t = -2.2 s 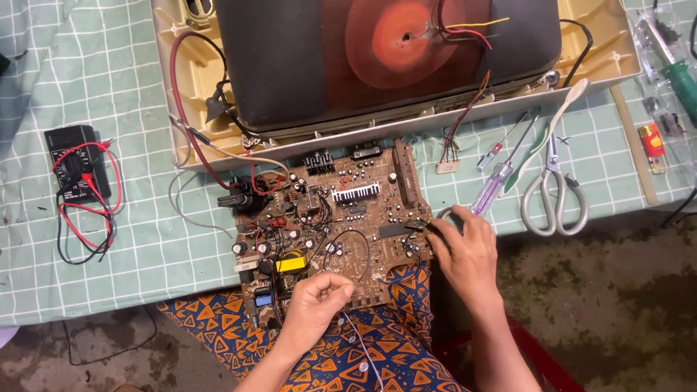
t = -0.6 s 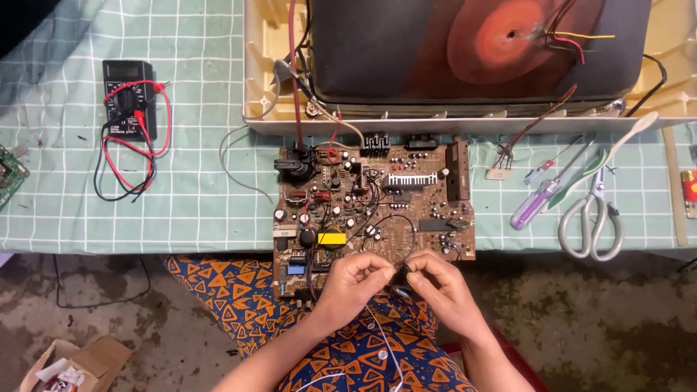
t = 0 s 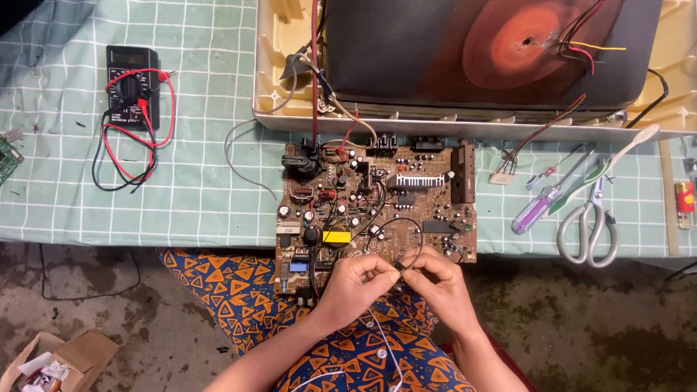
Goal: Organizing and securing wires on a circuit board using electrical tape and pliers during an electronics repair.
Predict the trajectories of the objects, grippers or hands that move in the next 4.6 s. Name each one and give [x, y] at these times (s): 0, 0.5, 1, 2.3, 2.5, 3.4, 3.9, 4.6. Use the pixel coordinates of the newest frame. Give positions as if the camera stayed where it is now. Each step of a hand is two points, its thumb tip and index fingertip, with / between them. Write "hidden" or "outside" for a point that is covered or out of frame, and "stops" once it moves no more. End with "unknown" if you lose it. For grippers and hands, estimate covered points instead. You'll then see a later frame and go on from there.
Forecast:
black electrical tape roll: [405, 281] [406, 283] [405, 289] [408, 274] [407, 271] [410, 270] [408, 271] [444, 259]
thin black wire: [420, 230] [420, 229] [423, 230] [411, 225] [410, 223] [413, 224] [428, 204] [434, 203]
left hand: [398, 275]/[400, 285] [399, 275]/[398, 284] [398, 272]/[402, 267] [387, 262]/[390, 259] [386, 262]/[388, 260] [394, 266]/[395, 259] [394, 266]/[394, 257] [390, 267]/[394, 268]
right hand: [402, 272]/[397, 270] [404, 275]/[400, 275] [408, 274]/[401, 273] [408, 293]/[414, 260] [407, 290]/[415, 258] [404, 273]/[403, 248] [414, 265]/[410, 268] [447, 248]/[458, 217]

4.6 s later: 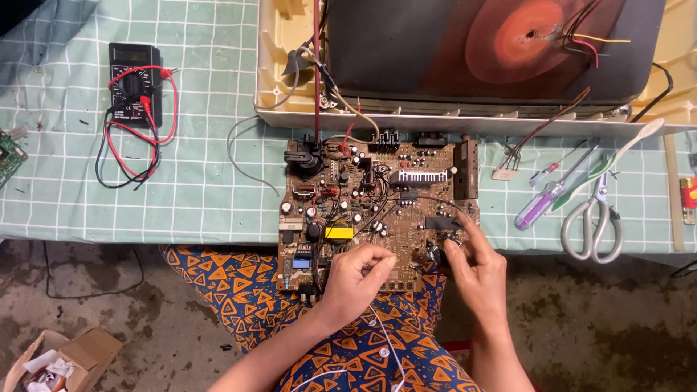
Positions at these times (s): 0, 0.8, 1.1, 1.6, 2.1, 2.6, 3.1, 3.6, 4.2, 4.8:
black electrical tape roll: [446, 256] [418, 276] [418, 275] [433, 273] [447, 270] [443, 270] [439, 264] [430, 282] [413, 278] [416, 274]
thin black wire: [436, 199] hidden hidden hidden hidden hidden [420, 191] [409, 218] [401, 225] [405, 223]
left hand: [392, 263]/[396, 265] [392, 260]/[395, 267] [393, 261]/[395, 267] [400, 265]/[401, 265] [398, 264]/[402, 261] [388, 267]/[400, 261] [395, 275]/[403, 271] [385, 264]/[388, 274] [386, 271]/[396, 272] [376, 269]/[391, 259]
right hand: [449, 245]/[460, 214] [415, 263]/[415, 267] [420, 263]/[411, 256] [408, 266]/[404, 259] [458, 246]/[473, 212] [444, 233]/[461, 197] [438, 224]/[432, 192] [435, 247]/[423, 222] [406, 262]/[408, 234] [404, 261]/[412, 231]

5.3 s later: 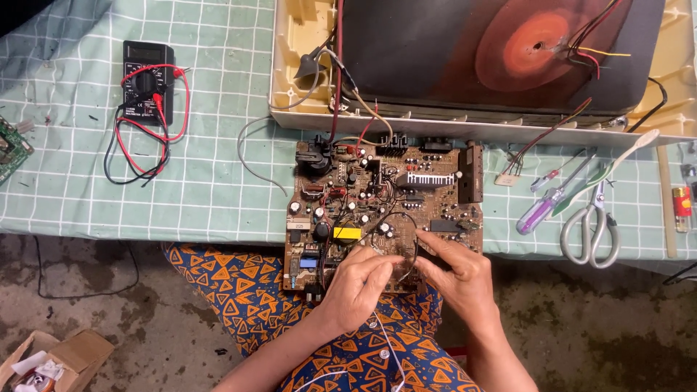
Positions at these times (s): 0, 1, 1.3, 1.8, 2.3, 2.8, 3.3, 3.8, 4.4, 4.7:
black electrical tape roll: [424, 278] [420, 298] [415, 296] [416, 292] [412, 278] [401, 259] [398, 262] [404, 263] [394, 262] [396, 263]
left hand: [387, 266]/[401, 255] [394, 269]/[396, 283] [396, 273]/[402, 286] [397, 275]/[401, 277] [393, 271]/[393, 275] [398, 273]/[395, 284] [400, 276]/[396, 287] [395, 274]/[394, 283] stops
right hand: [414, 263]/[420, 232] [410, 273]/[402, 262] [404, 271]/[398, 264] [409, 267]/[408, 260] [419, 264]/[408, 250] [414, 270]/[409, 243] [408, 278]/[403, 252] [414, 269]/[412, 264] [405, 268]/[398, 262] [408, 268]/[403, 263]

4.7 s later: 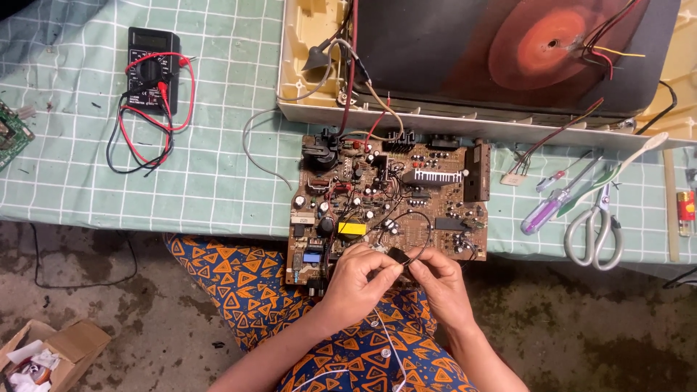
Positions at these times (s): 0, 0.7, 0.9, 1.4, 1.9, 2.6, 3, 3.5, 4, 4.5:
black electrical tape roll: [400, 258] [398, 256] [398, 257] [398, 261] [395, 254] [399, 254] [400, 258] [406, 269] [410, 285] [413, 279]
thin black wire: [428, 223] [428, 224] [427, 223] [425, 221] [428, 222] [428, 221] [420, 218] [414, 214] [416, 215] [421, 219]
left hand: [401, 269]/[399, 276] [402, 268]/[399, 262] [400, 266]/[396, 267] [398, 264]/[398, 260] [401, 263]/[396, 260] [399, 265]/[398, 265] [392, 263]/[391, 266] [387, 258]/[386, 261] [387, 257]/[386, 261] [390, 262]/[388, 264]
right hand: [411, 264]/[406, 259] [408, 267]/[406, 263] [407, 267]/[405, 263] [414, 266]/[403, 258] [403, 265]/[399, 261] [406, 264]/[401, 256] [407, 268]/[404, 248] [410, 287]/[418, 251] [414, 309]/[410, 285] [434, 308]/[430, 277]

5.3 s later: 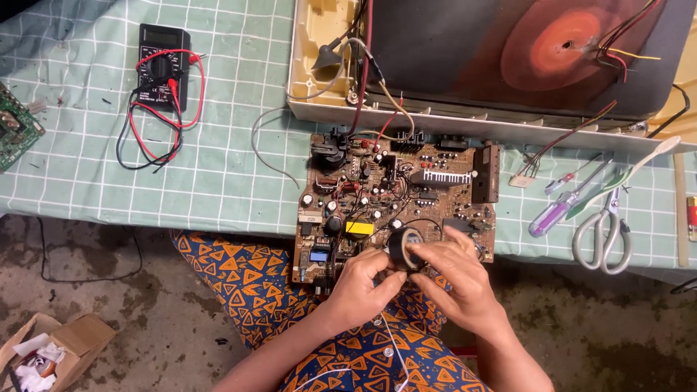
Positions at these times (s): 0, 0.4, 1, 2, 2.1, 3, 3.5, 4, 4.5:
black electrical tape roll: [406, 249] [408, 247] [410, 249] [421, 263] [422, 265] [420, 276] [419, 272] [417, 247] [422, 250]
thin black wire: [433, 223] [426, 222] [434, 219] [433, 220] [434, 220] [437, 223] [435, 221] [428, 212] [425, 206]
left hand: [402, 275]/[401, 276] [401, 272]/[401, 276] [403, 267]/[400, 260] [410, 262]/[403, 253] [409, 260]/[405, 254] [399, 257]/[400, 257] [406, 264]/[405, 258] [405, 254]/[401, 250] [402, 247]/[402, 246]
right hand: [412, 274]/[413, 248] [412, 263]/[412, 241] [442, 261]/[442, 258] [417, 274]/[424, 252] [419, 277]/[424, 254] [413, 286]/[423, 267] [416, 287]/[423, 264] [596, 242]/[609, 237] [598, 235]/[627, 227]

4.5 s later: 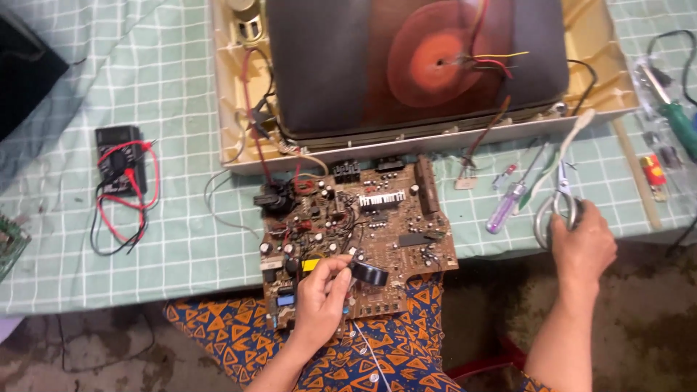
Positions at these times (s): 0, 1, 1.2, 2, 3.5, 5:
black electrical tape roll: [369, 273] [380, 287] [380, 292] [387, 302] [384, 345] [381, 350]
gray-handled scissors: [561, 199] [509, 280] [431, 285] [421, 302] [469, 362] [449, 352]
thin black wire: [363, 231] [379, 241] [385, 246] [389, 264] [389, 288] [389, 293]
left hand: [348, 275]/[350, 273] [364, 293]/[367, 287] [370, 299]/[371, 292] [391, 342]/[369, 296] [392, 361]/[386, 326] [390, 368]/[381, 330]
right hand: [557, 217]/[582, 203] [478, 285]/[493, 260] [414, 297]/[422, 259] [404, 315]/[417, 279] outside/[450, 325] [452, 384]/[432, 320]

